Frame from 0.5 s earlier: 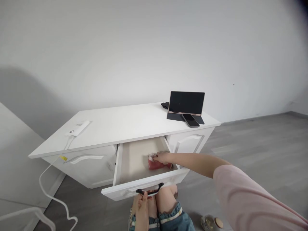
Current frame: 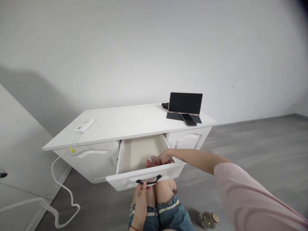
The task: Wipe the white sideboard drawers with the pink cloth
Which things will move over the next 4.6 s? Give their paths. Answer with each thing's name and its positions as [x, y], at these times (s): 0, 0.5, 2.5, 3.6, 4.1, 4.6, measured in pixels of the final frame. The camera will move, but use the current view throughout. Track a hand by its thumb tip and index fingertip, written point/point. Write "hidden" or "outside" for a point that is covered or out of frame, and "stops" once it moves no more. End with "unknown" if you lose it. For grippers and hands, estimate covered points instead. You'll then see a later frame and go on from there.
pink cloth: [154, 162] [167, 153] [134, 167] hidden [129, 168] [156, 162]
right hand: [159, 164]/[155, 163] [180, 153]/[166, 151] [139, 173]/[131, 170] unknown

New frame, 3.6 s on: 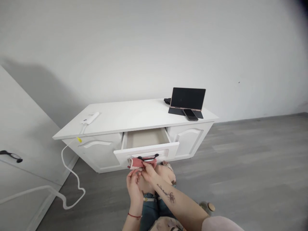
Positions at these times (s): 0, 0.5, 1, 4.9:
pink cloth: hidden [131, 157] [157, 152] [174, 161]
left hand: [136, 173]/[133, 171] [132, 178]/[129, 179] [144, 163]/[143, 161] [146, 155]/[145, 154]

